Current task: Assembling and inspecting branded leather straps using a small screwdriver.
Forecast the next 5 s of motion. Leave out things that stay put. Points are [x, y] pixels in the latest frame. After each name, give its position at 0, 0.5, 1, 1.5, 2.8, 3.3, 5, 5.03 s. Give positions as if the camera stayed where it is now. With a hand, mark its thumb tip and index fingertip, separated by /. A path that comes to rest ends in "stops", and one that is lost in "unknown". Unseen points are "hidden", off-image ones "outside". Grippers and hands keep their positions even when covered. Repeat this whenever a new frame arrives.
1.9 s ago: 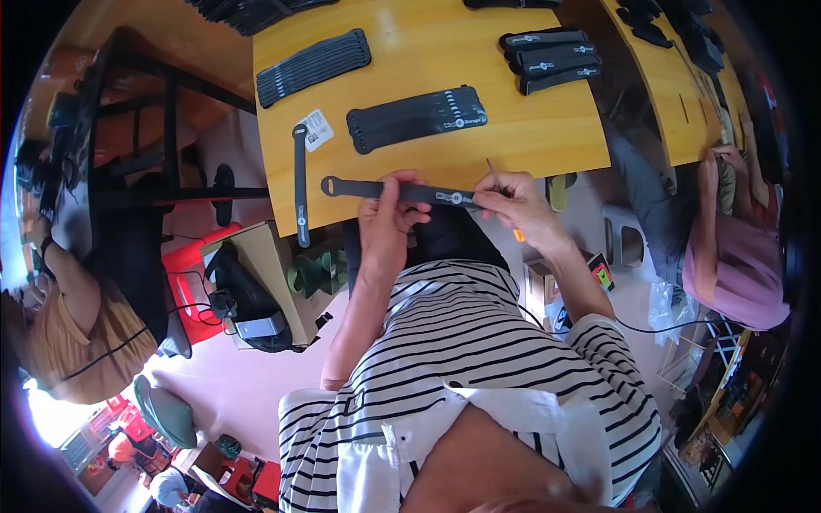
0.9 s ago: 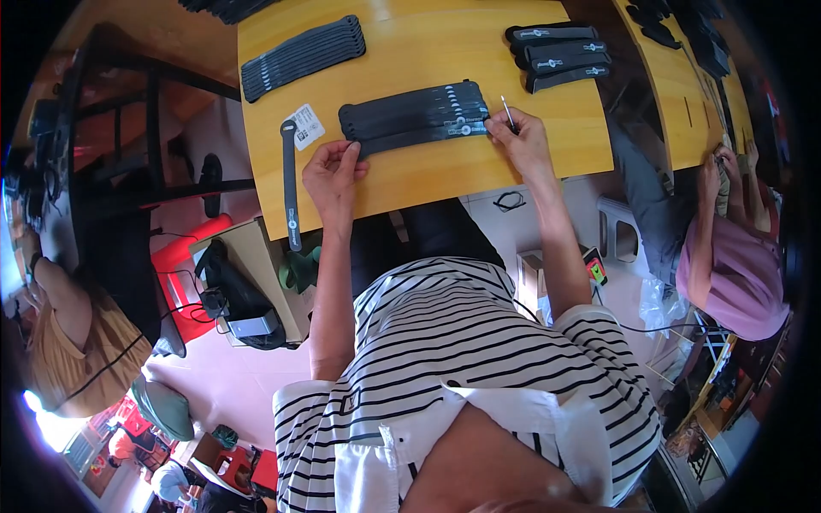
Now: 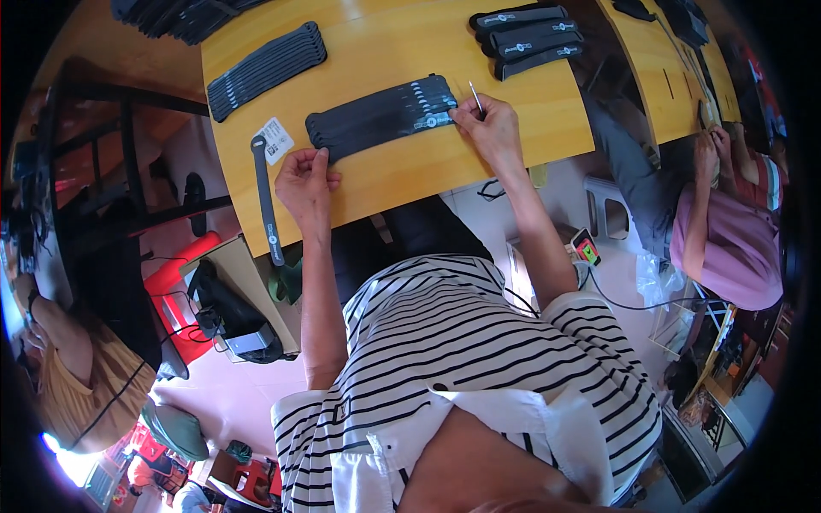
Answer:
black logo strap: [266, 199] [266, 199] [266, 199] [266, 199] [266, 199] [260, 159] [387, 150] [387, 148]
yellow-handled screwdriver: [482, 113] [483, 113] [482, 111] [480, 108] [427, 69] [434, 46] [492, 138] [490, 136]
right hand: [452, 111]/[461, 117] [453, 111]/[461, 116] [451, 110]/[460, 114] [453, 106]/[461, 112] [394, 68]/[404, 60] [411, 48]/[418, 38] [460, 140]/[462, 141] [458, 136]/[462, 137]

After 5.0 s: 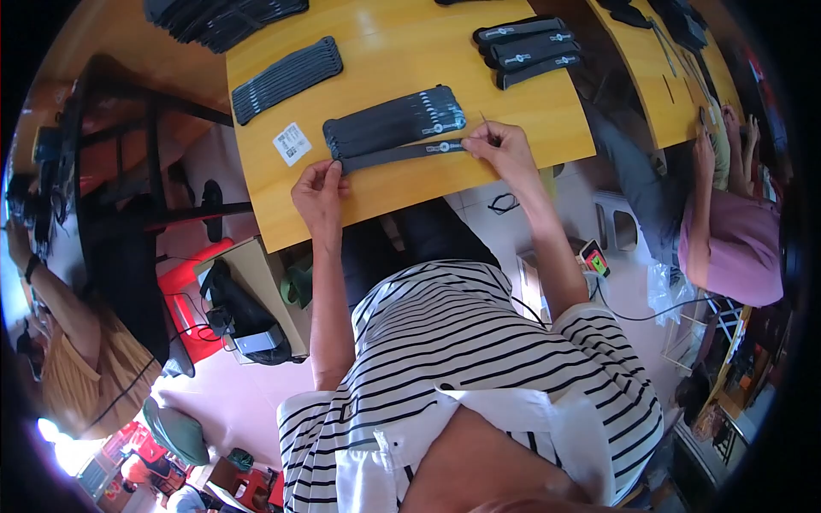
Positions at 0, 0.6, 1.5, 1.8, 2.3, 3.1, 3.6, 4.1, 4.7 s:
yellow-handled screwdriver: [495, 142] [484, 126] [482, 123] [482, 120] [485, 118] [452, 80] [447, 85] [448, 83] [500, 104]
left hand: [337, 163]/[337, 163] [339, 159]/[337, 162] [340, 159]/[337, 163] [340, 159]/[335, 164] [338, 157]/[333, 165] [424, 115]/[394, 85] [409, 126]/[377, 93] [388, 129]/[352, 100] [324, 137]/[318, 138]
right hand: [466, 143]/[469, 144] [463, 126]/[473, 130] [463, 124]/[474, 129] [463, 122]/[474, 127] [462, 123]/[472, 124] [428, 71]/[435, 69] [421, 78]/[430, 72] [422, 77]/[428, 68] [493, 107]/[485, 81]

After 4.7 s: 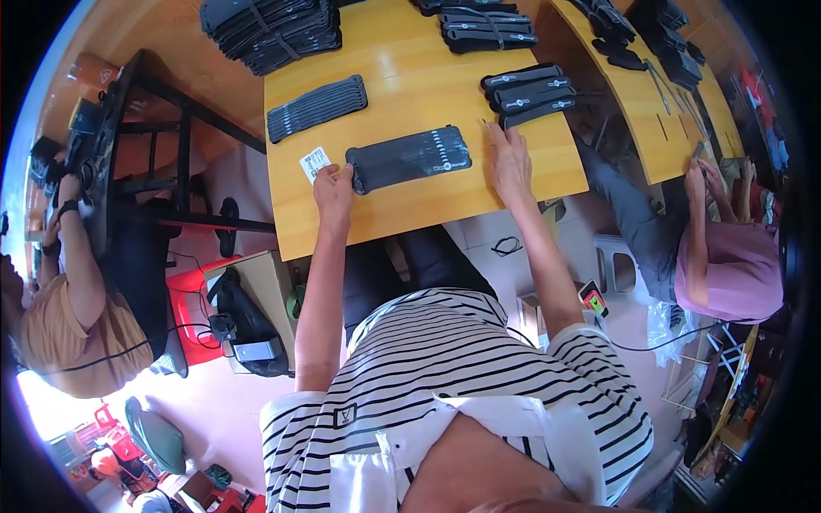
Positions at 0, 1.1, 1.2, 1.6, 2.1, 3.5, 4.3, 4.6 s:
sheet of overlapping black straps: [408, 158] [410, 153] [415, 150] [361, 128] [376, 172] [355, 246] [323, 204] [327, 199]
left hand: [345, 164]/[339, 166] [372, 130]/[366, 147] [388, 124]/[380, 144] [260, 152]/[275, 172] [289, 179]/[294, 202] [300, 245]/[313, 242] [305, 231]/[284, 209] unknown
right hand: [495, 147]/[489, 123] [495, 149]/[494, 135] [495, 147]/[494, 135] [492, 148]/[492, 137] [455, 127]/[449, 128] [399, 210]/[390, 209] [318, 211]/[304, 188] [310, 223]/[297, 193]

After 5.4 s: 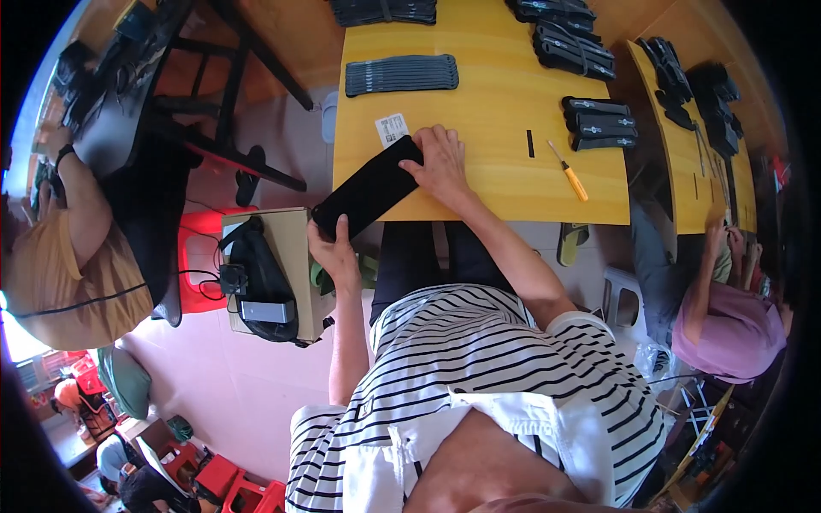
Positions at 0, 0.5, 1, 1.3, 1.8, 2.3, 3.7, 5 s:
sheet of overlapping black straps: [368, 189] [388, 149] [403, 73] stops
left hand: [342, 216]/[330, 209] [330, 159]/[328, 159] [349, 73]/[340, 69] [351, 71]/[341, 66] [364, 57]/[355, 47] [393, 77]/[383, 54] [560, 92]/[552, 93] [569, 99]/[562, 96]
right hand: [408, 159]/[418, 138] [447, 129]/[454, 123] [455, 64]/[461, 62] [455, 71]/[462, 67] [451, 58]/[456, 49] [412, 78]/[415, 54] [574, 121]/[586, 104] [570, 125]/[583, 116]

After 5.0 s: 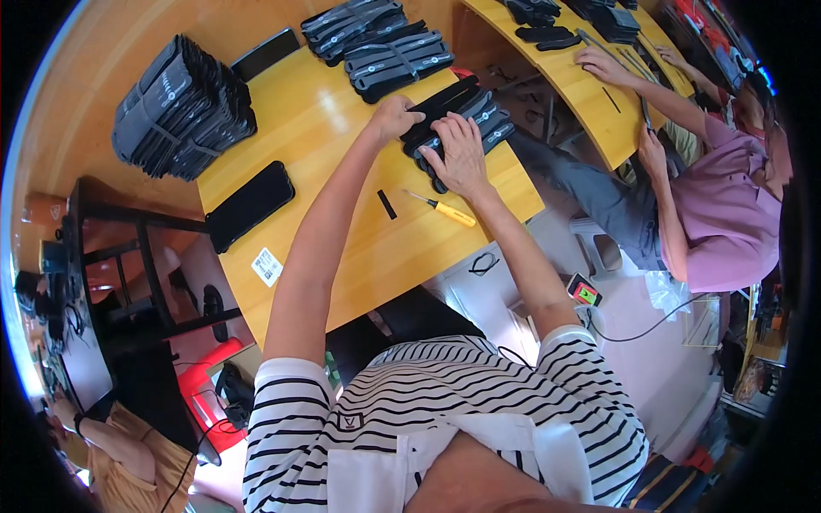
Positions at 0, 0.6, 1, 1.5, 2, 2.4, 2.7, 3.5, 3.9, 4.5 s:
small stack of black logo straps: [441, 101] [432, 99] [424, 83] [379, 43] [293, 271] [314, 306] [314, 323] [274, 343] [275, 345] [280, 347]
left hand: [418, 113]/[412, 114] [415, 130]/[410, 131] [421, 127]/[420, 121] [388, 77]/[374, 66] [308, 274]/[330, 265] [341, 312]/[336, 299] [325, 324]/[310, 309] [295, 321]/[309, 310] [294, 328]/[309, 322] [299, 332]/[314, 326]
right hand: [424, 149]/[434, 128] [421, 155]/[428, 130] [422, 151]/[428, 123] [420, 148]/[428, 125] [415, 158]/[413, 142] [323, 250]/[324, 226] [340, 263]/[330, 250] [384, 276]/[382, 264] [473, 193]/[471, 177] [453, 178]/[461, 176]

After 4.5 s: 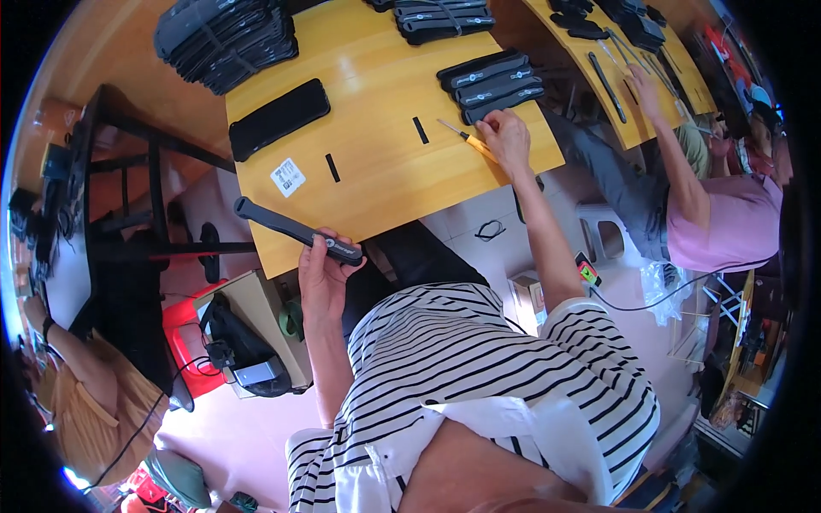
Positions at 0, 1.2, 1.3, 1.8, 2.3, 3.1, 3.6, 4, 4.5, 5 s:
yellow-handled screwdriver: [472, 141] [392, 260] [390, 260] [393, 256] [391, 253] [387, 255] [381, 250] [387, 252] [391, 257] [395, 253]
small stack of black logo straps: [299, 231] [287, 237] [282, 239] [281, 236] [272, 254] [265, 249] [287, 230] [294, 223] [308, 229] [318, 226]
left hand: [314, 237]/[331, 233] [329, 243]/[327, 230] [329, 242]/[327, 230] [332, 239]/[325, 230] [345, 238]/[325, 230] [339, 238]/[316, 227] [315, 237]/[321, 225] [328, 236]/[332, 225] [333, 244]/[342, 234] [339, 246]/[352, 232]
right hand: [481, 124]/[488, 123] [390, 253]/[359, 234] [389, 257]/[356, 238] [391, 255]/[359, 237] [387, 255]/[360, 228] [380, 252]/[358, 226] [370, 252]/[345, 241] [377, 254]/[348, 240] [383, 250]/[350, 241] [380, 257]/[352, 246]

